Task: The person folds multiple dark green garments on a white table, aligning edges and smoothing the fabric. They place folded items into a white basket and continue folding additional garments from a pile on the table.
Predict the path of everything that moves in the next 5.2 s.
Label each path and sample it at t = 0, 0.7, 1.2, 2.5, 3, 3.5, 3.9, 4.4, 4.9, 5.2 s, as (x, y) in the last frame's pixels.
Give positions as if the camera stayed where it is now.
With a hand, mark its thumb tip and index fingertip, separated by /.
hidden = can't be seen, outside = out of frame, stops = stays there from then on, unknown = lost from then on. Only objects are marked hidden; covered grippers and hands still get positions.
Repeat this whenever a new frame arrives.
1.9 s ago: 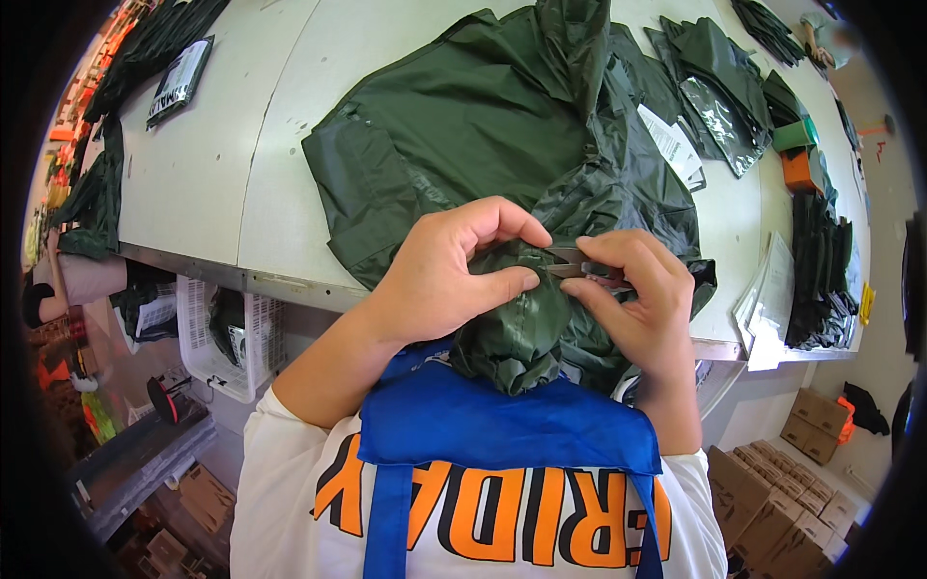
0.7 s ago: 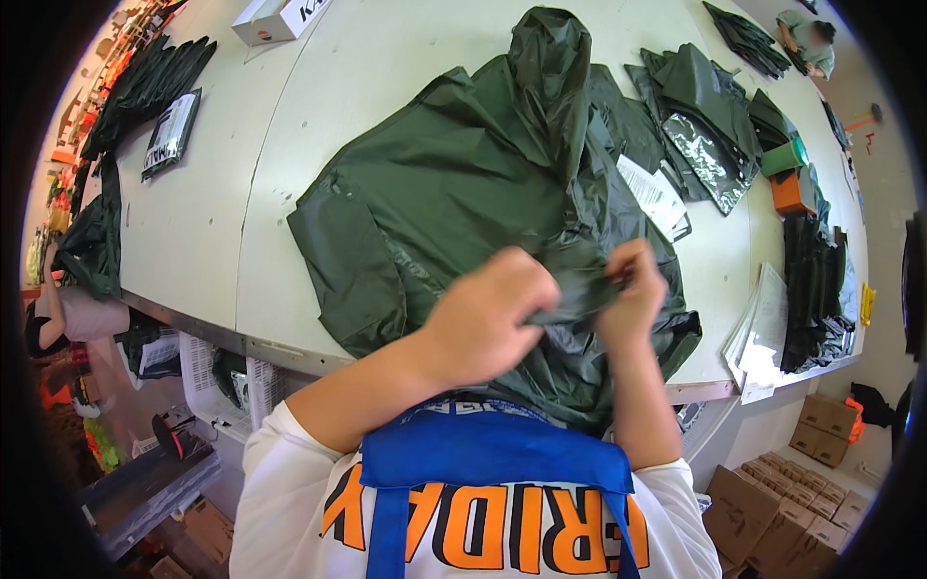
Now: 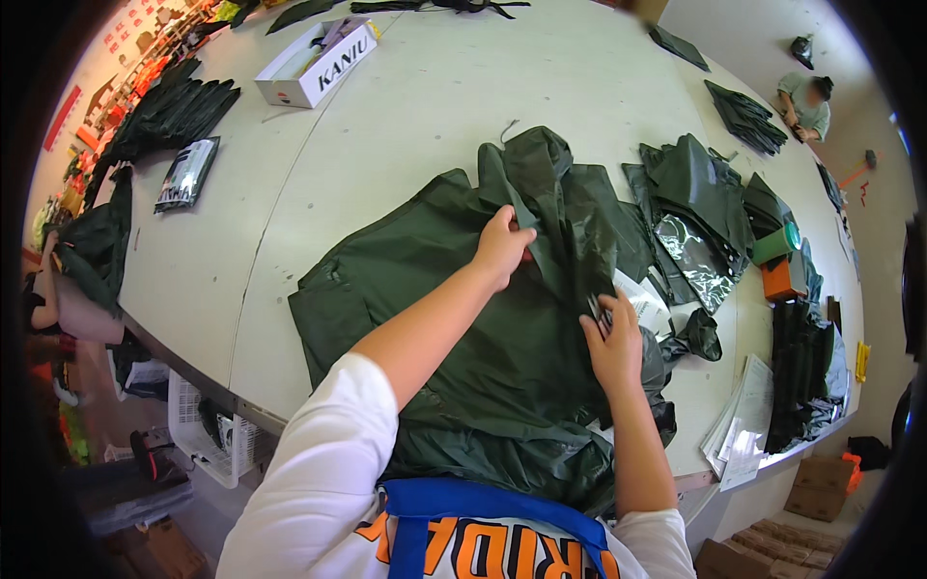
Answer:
dark green hooded rain jacket: (471, 318) (413, 369) (410, 399) (363, 413) (376, 399) (480, 327) (414, 346) (397, 357) (403, 372) (396, 383)
metal thread snips: (598, 313) (569, 404) (525, 395) (386, 295) (452, 339) (851, 193) hidden hidden hidden hidden
left hand: (534, 229)/(530, 223) (419, 304)/(437, 297) (421, 367)/(425, 363) (353, 418)/(352, 353) (366, 381)/(377, 375) (381, 324)/(344, 289) (322, 357)/(319, 316) (329, 380)/(322, 357) (340, 395)/(333, 390) (286, 364)/(282, 363)
right hand: (586, 320)/(608, 296) (557, 409)/(558, 397) (506, 413)/(509, 384) (369, 360)/(352, 304) (428, 381)/(427, 357) (823, 174)/(813, 166) (391, 385)/(381, 368) (376, 425)/(355, 408) (387, 437)/(366, 424) (401, 444)/(372, 429)

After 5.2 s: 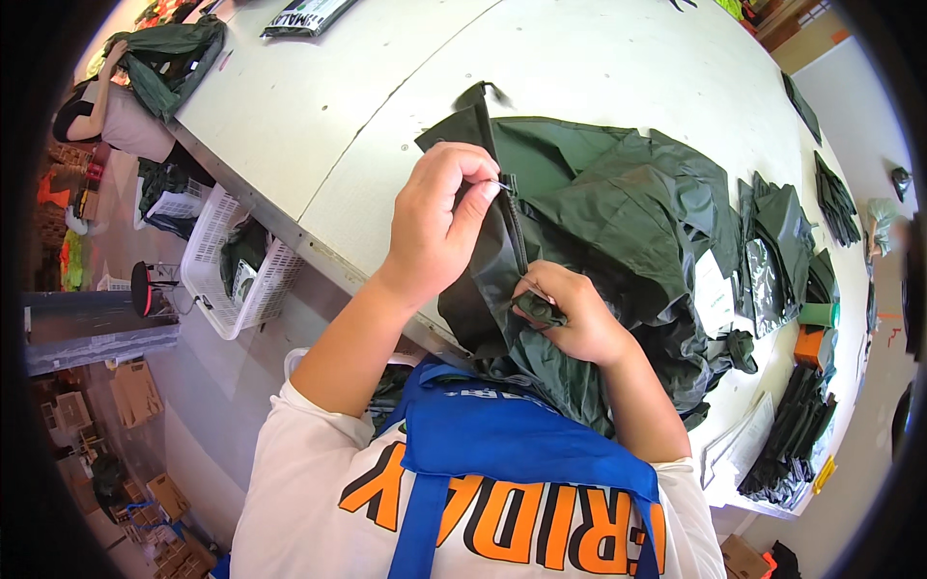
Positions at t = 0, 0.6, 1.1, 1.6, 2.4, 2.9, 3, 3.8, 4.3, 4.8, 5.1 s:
dark green hooded rain jacket: (601, 253) (598, 297) (595, 306) (608, 301) (613, 308) (613, 270) (607, 263) (675, 247) (643, 297) (634, 238) (610, 290)
metal thread snips: hidden (648, 222) (649, 232) (686, 224) (645, 280) (739, 261) (746, 292) hidden hidden (746, 360) (746, 360)
left hand: (495, 188)/(492, 186) (555, 231)/(562, 229) (564, 245)/(569, 246) (573, 325)/(576, 315) (592, 256)/(590, 265) (558, 273)/(552, 239) (550, 263)/(543, 234) outside (566, 87)/(564, 30) outside outside
right hand: (539, 325)/(523, 298) (586, 247)/(597, 241) (587, 260)/(604, 258) (619, 243)/(629, 244) (631, 297)/(653, 257) (729, 274)/(731, 262) (744, 305)/(747, 304) (860, 315)/(878, 300) (555, 216)/(548, 238) (679, 374)/(677, 371) (686, 426)/(688, 434)

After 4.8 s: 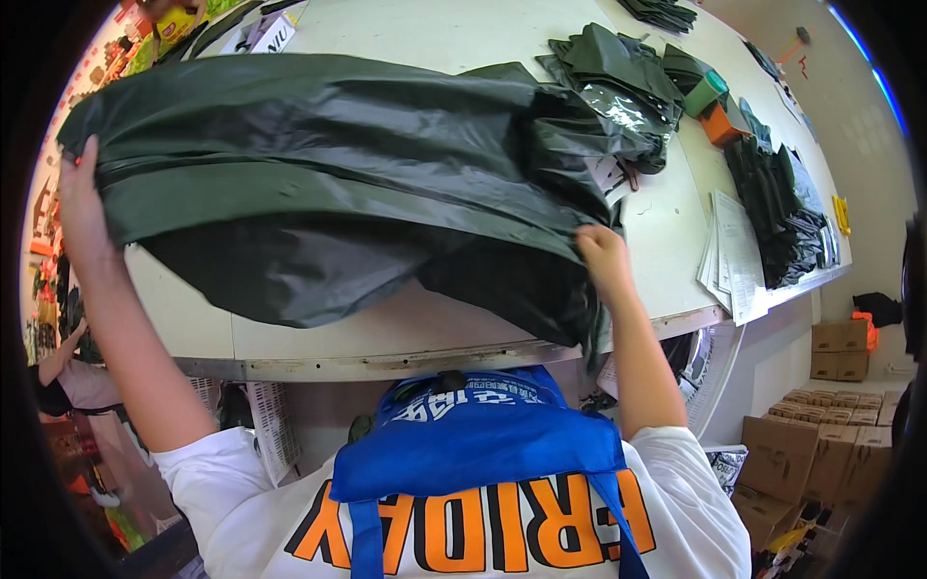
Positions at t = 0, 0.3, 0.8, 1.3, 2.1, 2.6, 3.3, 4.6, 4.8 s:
dark green hooded rain jacket: (362, 181) (408, 228) (431, 259) (438, 255) (448, 266) (432, 270) (421, 267) (439, 247) (474, 246)
left hand: (92, 136)/(97, 123) (114, 216)/(110, 204) (422, 328)/(423, 308) (432, 311)/(428, 303) (330, 356)/(327, 349) (327, 353)/(319, 348) (322, 344)/(315, 342) (330, 211)/(332, 215) (379, 200)/(373, 207)
right hand: (578, 239)/(578, 238) (630, 272)/(641, 278) (561, 310)/(566, 299) (567, 303)/(571, 298) (581, 239)/(587, 230) (443, 317)/(447, 311) (444, 318)/(449, 310) (584, 157)/(586, 161) (595, 154)/(600, 175)

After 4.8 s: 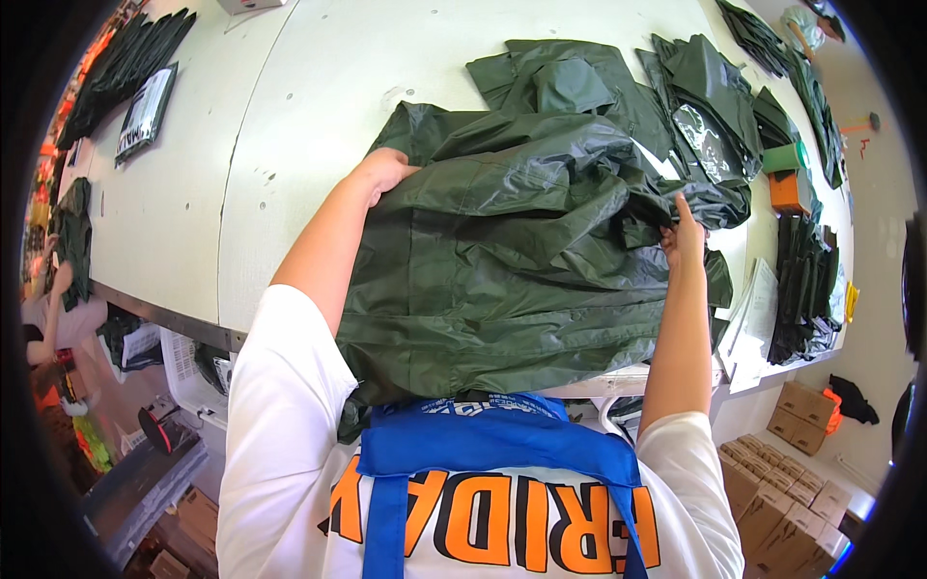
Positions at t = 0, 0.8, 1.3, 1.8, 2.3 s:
dark green hooded rain jacket: (521, 253) (511, 244) (545, 312) (589, 287) (543, 334)
left hand: (423, 167)/(411, 169) (156, 143)/(200, 77) (73, 159)/(140, 81) (378, 363)/(377, 300) (222, 267)/(249, 240)
right hand: (679, 195)/(674, 216) (839, 310)/(844, 258) (888, 350)/(891, 322) (844, 327)/(845, 314) (845, 354)/(846, 328)

